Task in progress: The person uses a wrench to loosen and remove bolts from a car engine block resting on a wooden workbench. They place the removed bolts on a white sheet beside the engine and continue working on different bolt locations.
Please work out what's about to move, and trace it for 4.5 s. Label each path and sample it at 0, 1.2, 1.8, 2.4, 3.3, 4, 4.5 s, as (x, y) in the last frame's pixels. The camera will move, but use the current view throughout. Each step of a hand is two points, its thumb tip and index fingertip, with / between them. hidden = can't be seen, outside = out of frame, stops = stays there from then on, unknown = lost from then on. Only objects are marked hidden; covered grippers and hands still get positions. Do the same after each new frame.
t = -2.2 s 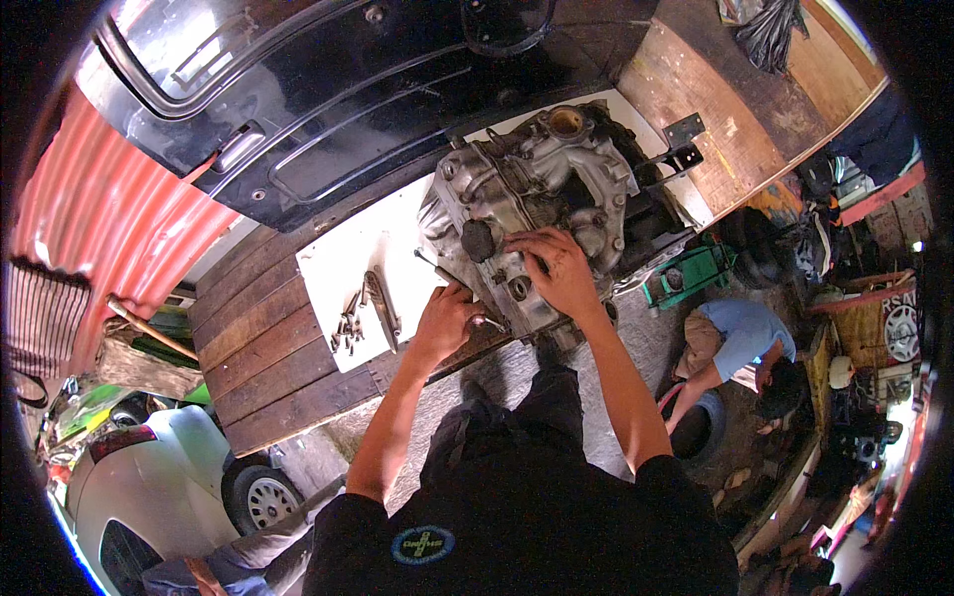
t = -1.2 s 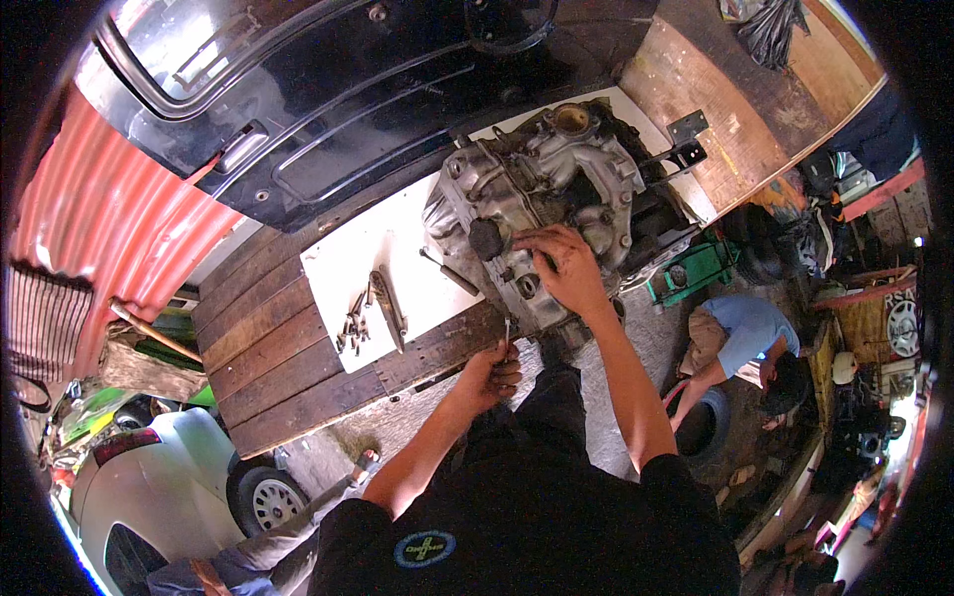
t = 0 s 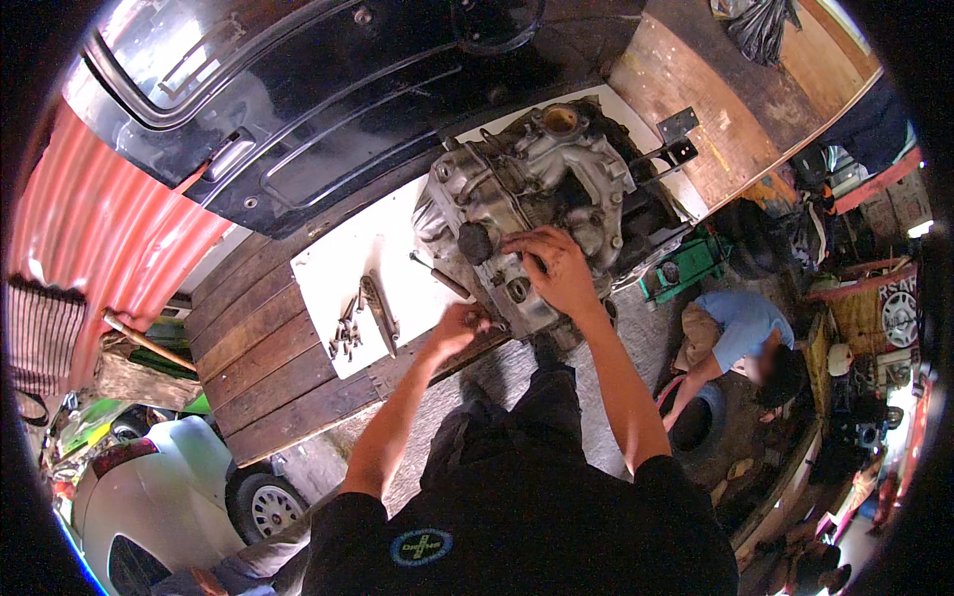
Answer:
small steel wrench: (483, 322) (483, 310) (487, 314) (487, 345) (485, 309) (484, 322) (491, 346)
left hand: (493, 330)/(490, 328) (477, 320)/(485, 312) (488, 318)/(487, 317) (488, 346)/(496, 357) (477, 318)/(488, 310) (490, 326)/(492, 326) (489, 343)/(500, 361)

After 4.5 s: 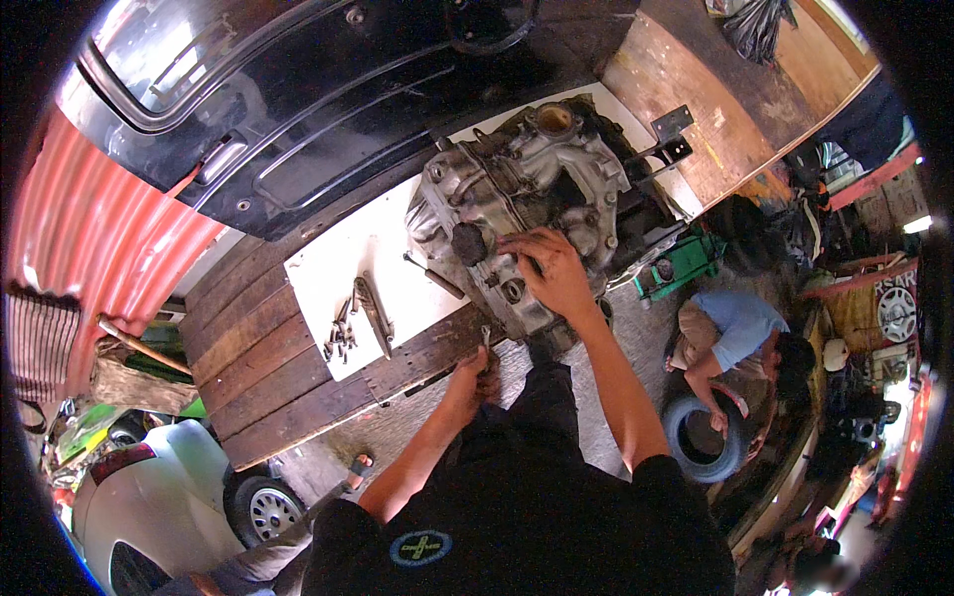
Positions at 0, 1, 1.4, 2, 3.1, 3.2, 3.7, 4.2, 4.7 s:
small steel wrench: (486, 347) (481, 313) (506, 347) (475, 323) (490, 348) (477, 344) (476, 315) (478, 328) (476, 334)
left hand: (484, 344)/(495, 362) (478, 318)/(481, 312) (498, 337)/(511, 362) (473, 331)/(473, 322) (488, 341)/(495, 368) (477, 343)/(484, 361) (470, 322)/(474, 312) (486, 338)/(485, 339) (475, 335)/(482, 349)

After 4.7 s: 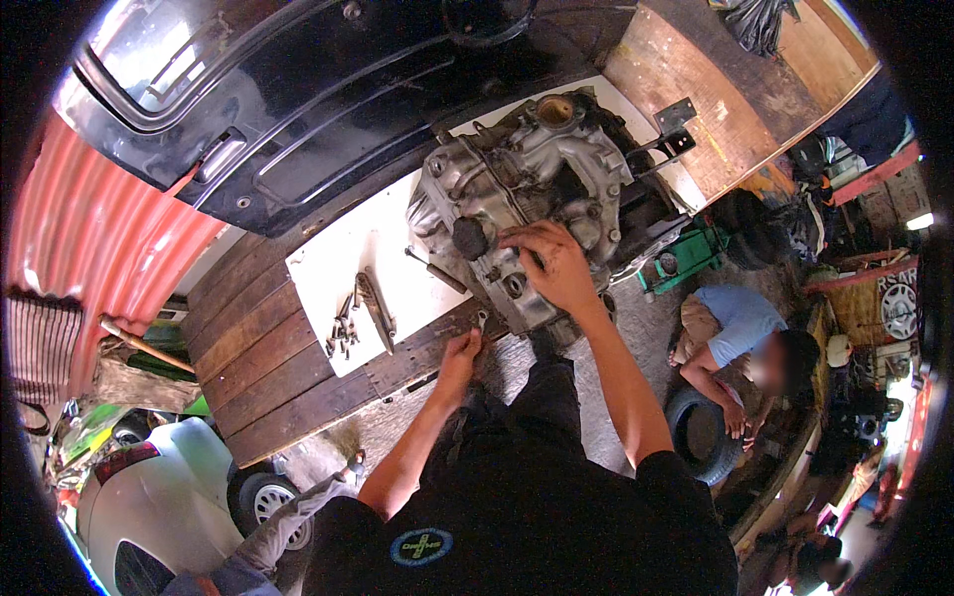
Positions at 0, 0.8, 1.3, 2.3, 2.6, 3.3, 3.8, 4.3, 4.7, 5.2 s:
small steel wrench: (479, 329) (481, 304) (497, 343) (479, 310) (482, 318) (493, 344) (471, 319) (482, 305) (484, 332) (479, 344)
left hand: (477, 330)/(484, 344) (477, 310)/(479, 304) (492, 337)/(503, 361) (475, 313)/(479, 308) (481, 322)/(481, 310) (488, 335)/(500, 357) (467, 324)/(472, 319) (477, 314)/(479, 307) (493, 330)/(493, 340) (481, 340)/(483, 361)

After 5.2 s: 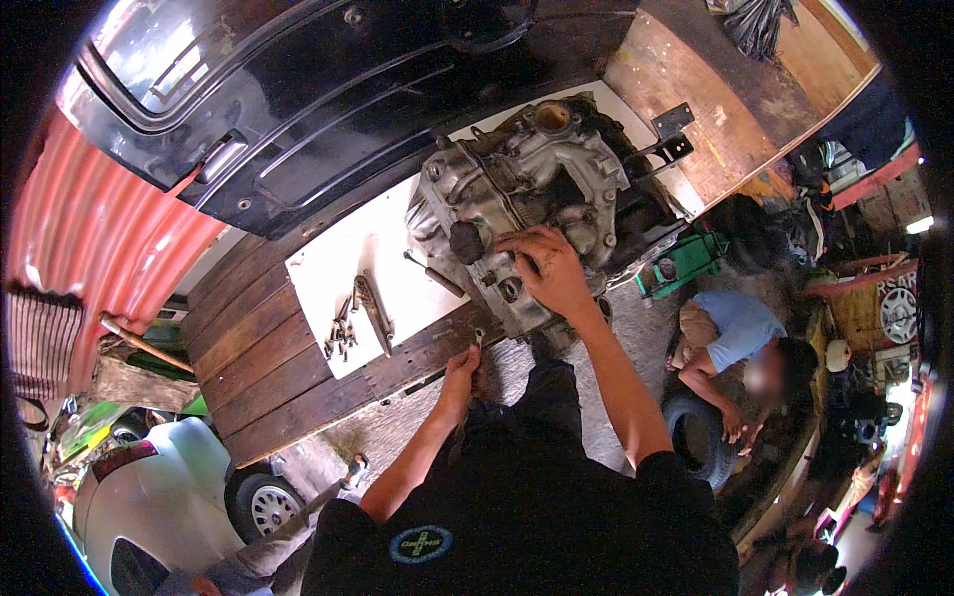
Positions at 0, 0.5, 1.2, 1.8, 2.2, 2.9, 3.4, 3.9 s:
small steel wrench: (477, 347) (470, 319) (479, 311) (481, 309) (499, 347) (475, 332) (474, 314) (483, 308)
left hand: (478, 343)/(480, 364) (468, 325)/(468, 317) (474, 319)/(473, 310) (479, 318)/(473, 306) (495, 338)/(498, 364) (483, 336)/(475, 334) (472, 322)/(471, 316) (483, 316)/(475, 306)

